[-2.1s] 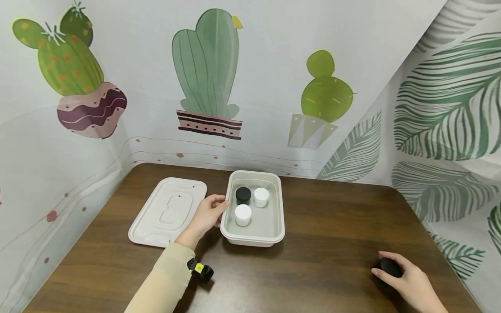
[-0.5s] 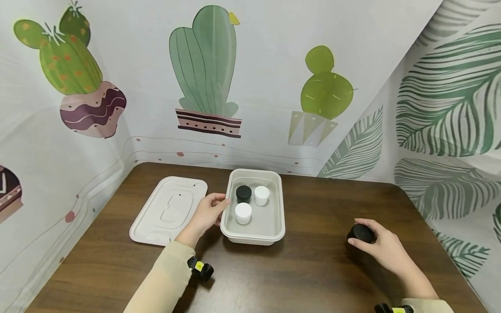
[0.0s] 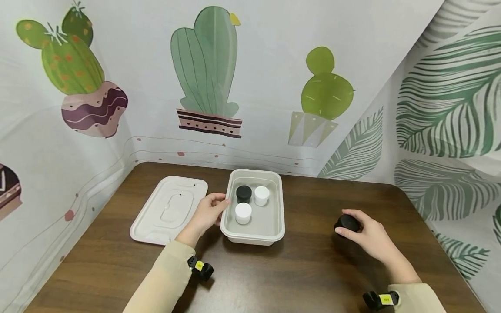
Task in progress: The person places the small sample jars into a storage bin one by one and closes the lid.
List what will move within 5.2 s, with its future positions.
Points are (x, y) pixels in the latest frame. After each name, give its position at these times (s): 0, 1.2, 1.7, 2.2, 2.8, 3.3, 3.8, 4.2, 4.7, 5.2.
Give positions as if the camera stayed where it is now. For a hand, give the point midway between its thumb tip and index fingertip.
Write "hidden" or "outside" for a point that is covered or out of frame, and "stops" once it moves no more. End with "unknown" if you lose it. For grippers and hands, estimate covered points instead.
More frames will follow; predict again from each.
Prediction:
small black jar: (347, 225) (327, 210) (317, 208) (306, 205) (295, 202) (286, 203) (274, 203) (267, 206) stops
right hand: (342, 220) (320, 207) (310, 205) (299, 202) (288, 200) (280, 201) (268, 202) (261, 203) stops

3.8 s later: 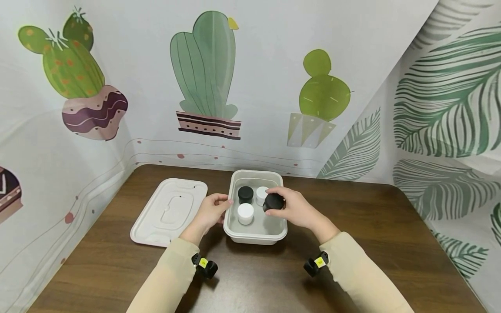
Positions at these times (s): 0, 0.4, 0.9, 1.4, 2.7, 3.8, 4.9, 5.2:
small black jar: (273, 203) (266, 206) (263, 208) (262, 208) (261, 212) hidden (264, 213) (264, 213)
left hand: (232, 200) (231, 200) (233, 200) (233, 199) (233, 199) (202, 189) (172, 188) (165, 187)
right hand: (267, 203) (260, 204) (258, 207) (259, 206) (260, 212) (240, 197) (205, 194) (200, 190)

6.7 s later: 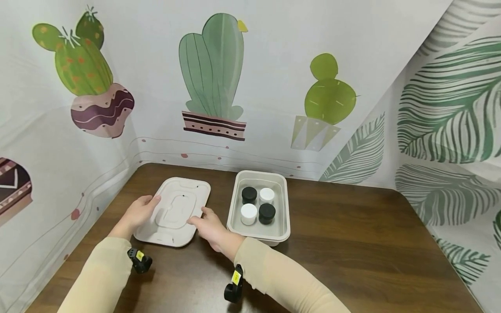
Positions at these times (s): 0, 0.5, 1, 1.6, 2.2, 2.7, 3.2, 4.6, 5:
white plastic bin lid: (173, 211) (173, 209) (172, 204) (172, 195) (173, 190) (170, 190) (175, 192) (188, 188) (186, 186)
left hand: (153, 196) (154, 196) (151, 192) (146, 185) (142, 188) (140, 180) (148, 175) (186, 188) (173, 188)
right hand: (195, 214) (194, 217) (195, 212) (198, 206) (202, 202) (200, 205) (187, 197) (189, 190) (196, 186)

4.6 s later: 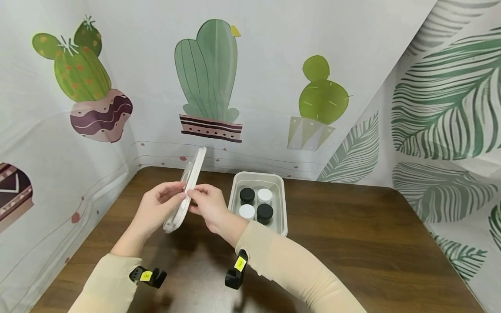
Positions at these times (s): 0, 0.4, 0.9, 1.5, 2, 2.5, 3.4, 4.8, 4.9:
white plastic bin lid: (186, 190) (184, 188) (183, 191) (186, 193) (187, 194) (192, 193) (203, 195) (226, 196) (228, 197)
left hand: (184, 189) (171, 189) (161, 193) (154, 189) (152, 186) (155, 185) (167, 185) (193, 187) (194, 187)
right hand: (187, 191) (193, 188) (200, 185) (212, 187) (219, 186) (225, 185) (237, 186) (260, 187) (261, 188)

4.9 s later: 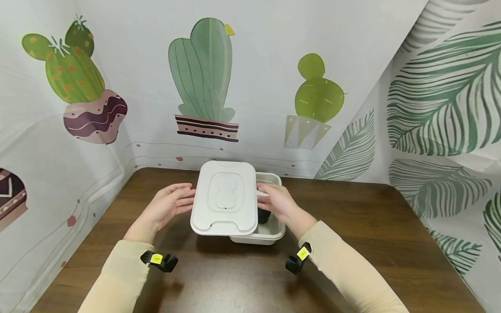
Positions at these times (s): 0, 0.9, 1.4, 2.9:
white plastic bin lid: (225, 197) (240, 197) (247, 198) (255, 202)
left hand: (191, 188) (208, 188) (215, 189) (229, 193)
right hand: (258, 187) (273, 186) (281, 187) (289, 193)

